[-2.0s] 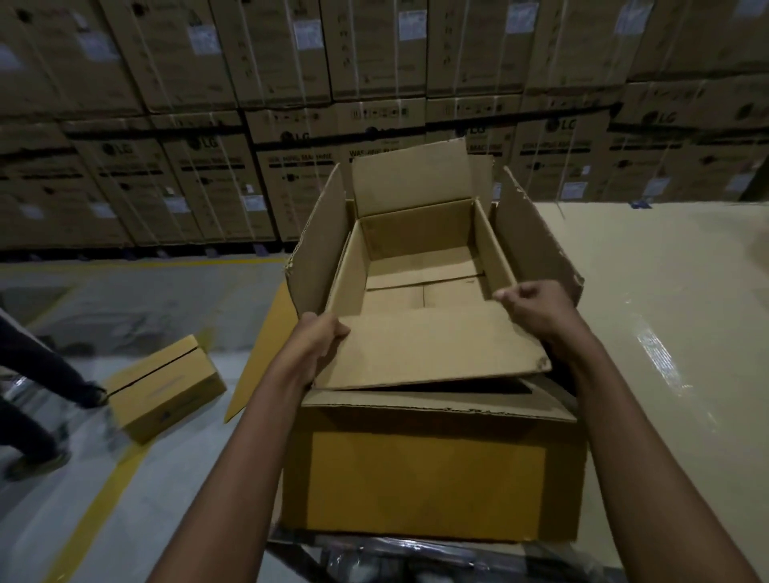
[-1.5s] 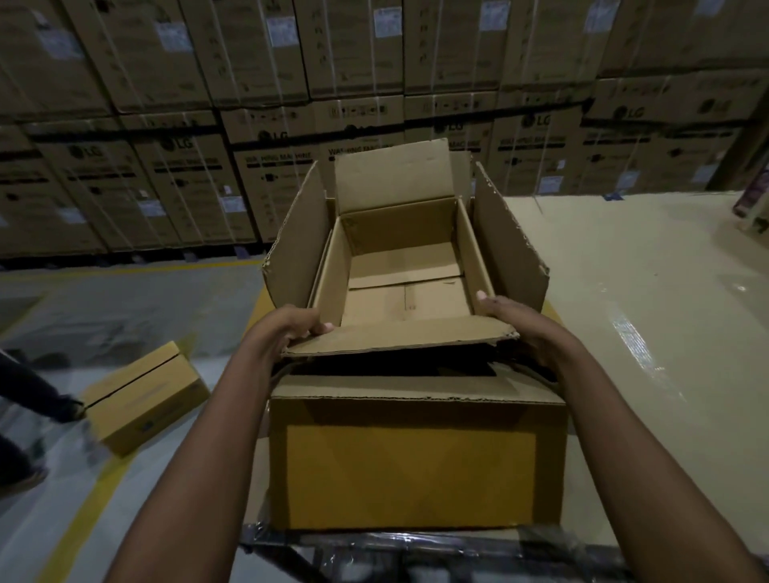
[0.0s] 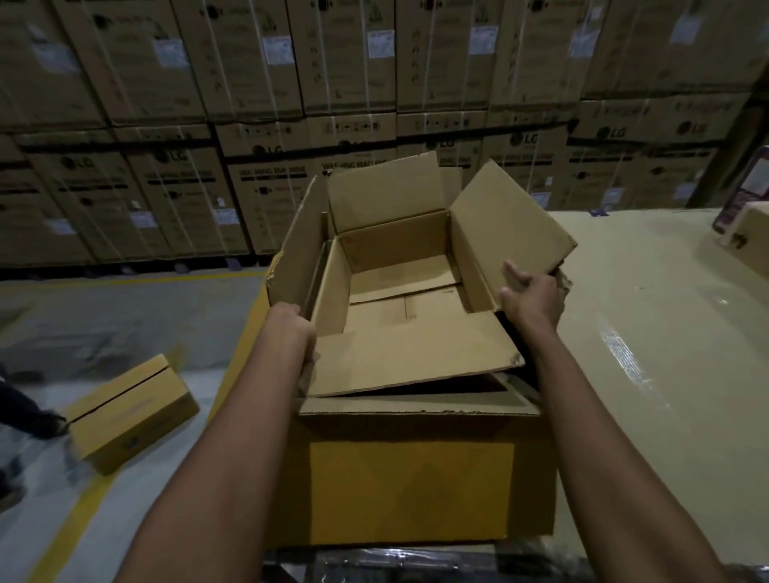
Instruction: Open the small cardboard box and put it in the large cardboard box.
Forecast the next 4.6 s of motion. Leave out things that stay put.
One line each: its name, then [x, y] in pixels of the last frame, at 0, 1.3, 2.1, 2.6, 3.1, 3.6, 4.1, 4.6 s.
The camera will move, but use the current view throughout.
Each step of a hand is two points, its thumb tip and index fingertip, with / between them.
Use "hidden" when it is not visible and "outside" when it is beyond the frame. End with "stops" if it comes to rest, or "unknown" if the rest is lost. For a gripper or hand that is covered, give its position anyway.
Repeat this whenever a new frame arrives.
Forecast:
small brown cardboard box: [406, 286] [451, 263] [427, 278] [420, 285] [405, 288] [401, 302] [403, 296] [444, 310]
left hand: [303, 312]/[302, 322] [342, 244]/[341, 256] [311, 226]/[294, 210] [305, 232]/[290, 230] [322, 292]/[311, 299] [295, 308]/[267, 297] [409, 300]/[372, 271] [695, 360]/[676, 359]
right hand: [503, 292]/[508, 262] [552, 250]/[537, 227] [560, 271]/[541, 254] [523, 254]/[523, 252] [472, 295]/[490, 310] [480, 321]/[509, 310] [509, 310]/[524, 299] [703, 365]/[706, 357]

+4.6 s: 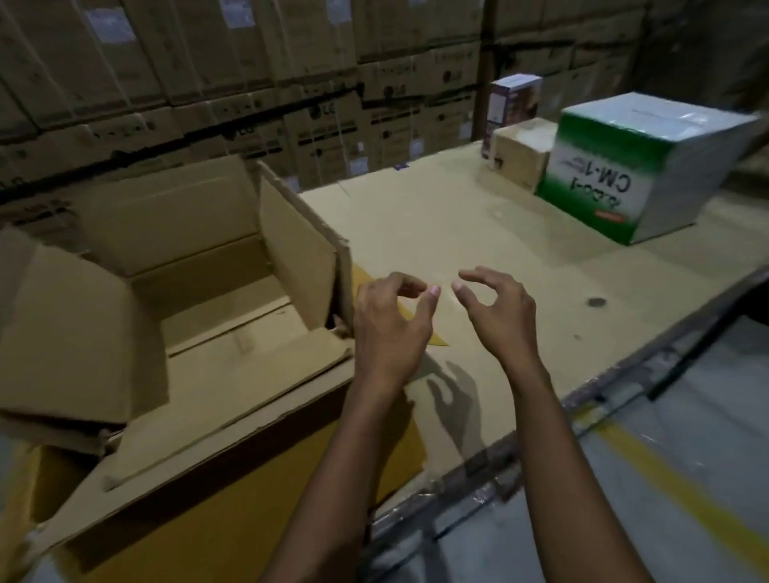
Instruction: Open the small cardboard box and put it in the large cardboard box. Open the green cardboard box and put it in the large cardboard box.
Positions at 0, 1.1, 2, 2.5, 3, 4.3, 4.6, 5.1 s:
green and white CM-1 tape box: [643, 166] [643, 166] [661, 153] [642, 160] [529, 198] [511, 198] [516, 191] [544, 186]
left hand: [436, 285]/[428, 289] [639, 214]/[633, 222] [698, 132]/[658, 148] [674, 140]/[636, 158] [550, 188]/[523, 200] [533, 291]/[524, 277] [529, 279]/[523, 268] [541, 213]/[522, 200]
right hand: [457, 282]/[460, 274] [657, 216]/[654, 212] [741, 129]/[754, 130] [710, 144]/[732, 141] [602, 175]/[620, 175] [555, 188]/[555, 166] [573, 173]/[575, 152] [622, 177]/[626, 173]

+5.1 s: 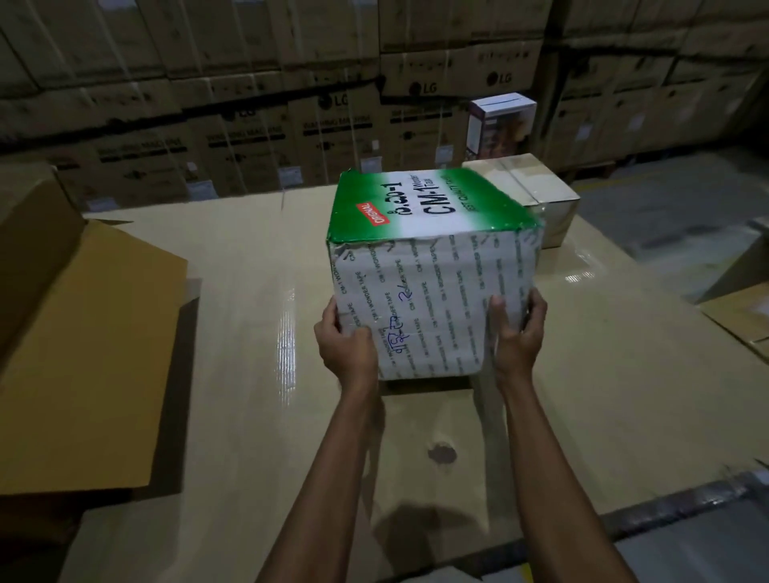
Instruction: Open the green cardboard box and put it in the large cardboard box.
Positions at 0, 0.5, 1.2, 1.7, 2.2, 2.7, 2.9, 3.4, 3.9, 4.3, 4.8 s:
green and white CM-1 tape box: [433, 267] [430, 275] [442, 272] [441, 237] [388, 280] [384, 283] [381, 284] [373, 285] [372, 283] [376, 279] [384, 282]
left hand: [354, 324]/[340, 295] [355, 353]/[345, 334] [351, 359]/[378, 352] [380, 275]/[349, 293] [351, 282]/[297, 300] [366, 289]/[348, 282] [353, 257]/[331, 261] [220, 321]/[221, 324] [368, 273]/[361, 283] [399, 256]/[402, 229] [349, 261]/[343, 262]
right hand: [494, 297]/[520, 286] [364, 297]/[392, 258] [354, 300]/[371, 251] [442, 213]/[466, 178] [459, 272]/[472, 259] [405, 278]/[414, 258] [407, 282]/[416, 265] [400, 282]/[407, 270] [400, 277]/[414, 269] [472, 247]/[474, 244] [489, 262]/[489, 278]

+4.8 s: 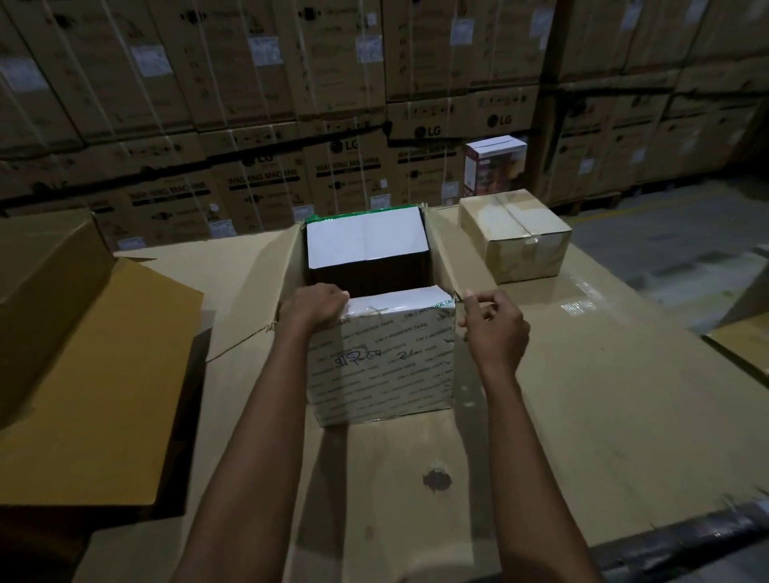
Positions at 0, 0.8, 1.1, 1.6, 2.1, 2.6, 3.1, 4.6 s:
green and white CM-1 tape box: [375, 310] [363, 310] [369, 322] [361, 315] [372, 326] [368, 330] [366, 305] [362, 320]
left hand: [345, 291]/[341, 293] [245, 299]/[230, 288] [306, 349]/[313, 337] [327, 221]/[327, 221] [333, 294]/[314, 222] [314, 248]/[301, 209] [315, 224]/[310, 173] [321, 362]/[296, 345]
right hand: [470, 291]/[471, 306] [500, 255]/[472, 257] [454, 294]/[448, 298] [396, 216]/[393, 220] [387, 257]/[395, 216] [405, 229]/[410, 205] [384, 213]/[388, 165] [409, 347]/[440, 314]

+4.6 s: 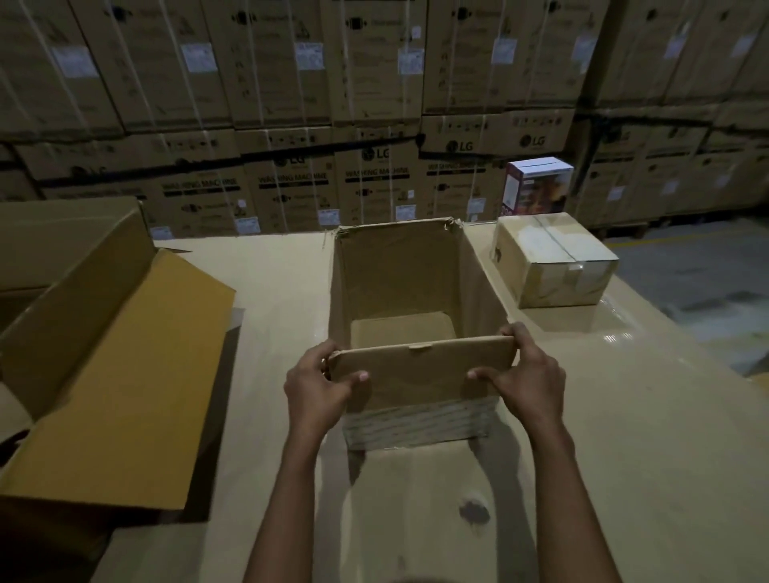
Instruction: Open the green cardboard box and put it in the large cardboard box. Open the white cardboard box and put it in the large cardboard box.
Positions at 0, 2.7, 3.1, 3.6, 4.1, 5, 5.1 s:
green and white CM-1 tape box: [415, 337] outside outside outside outside outside outside
left hand: [371, 378]/[346, 357] outside outside outside outside [128, 567]/[143, 546] [180, 560]/[192, 543]
right hand: [464, 370]/[498, 338] outside outside outside outside [211, 567]/[207, 551] [266, 573]/[269, 554]

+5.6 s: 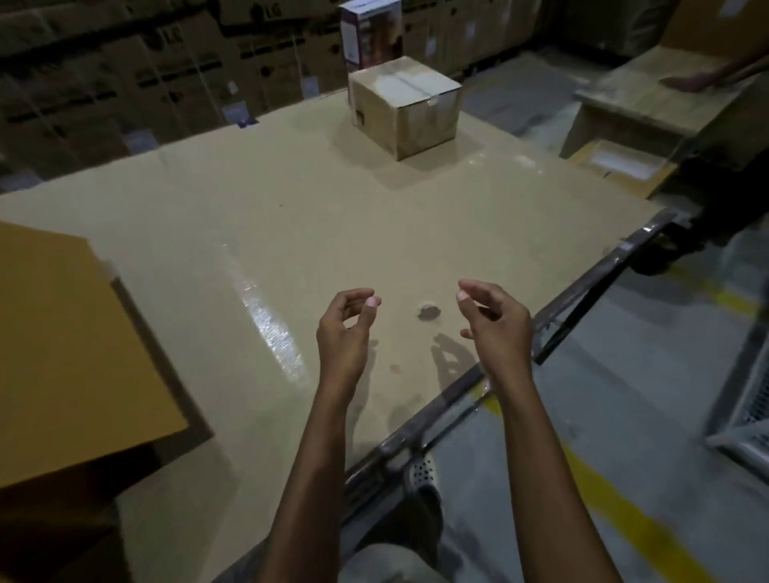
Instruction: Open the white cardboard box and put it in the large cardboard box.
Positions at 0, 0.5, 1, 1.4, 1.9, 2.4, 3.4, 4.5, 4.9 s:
white-topped taped cardboard box: [405, 106] [405, 106] [405, 106] [401, 109] [408, 142] [407, 195] [422, 205] [426, 165] [430, 177]
left hand: [373, 300]/[373, 295] [432, 173]/[433, 172] [433, 118]/[425, 128] [421, 116]/[401, 116] [426, 163]/[404, 159] [425, 240]/[399, 232] [450, 282]/[436, 271] [457, 187]/[434, 170] [471, 219]/[452, 189]
right hand: [462, 293]/[459, 284] [496, 169]/[495, 160] [471, 113]/[471, 114] [440, 102]/[444, 87] [456, 139]/[459, 123] [470, 209]/[472, 180] [463, 210]/[458, 204] [502, 167]/[501, 154] [494, 209]/[495, 195]

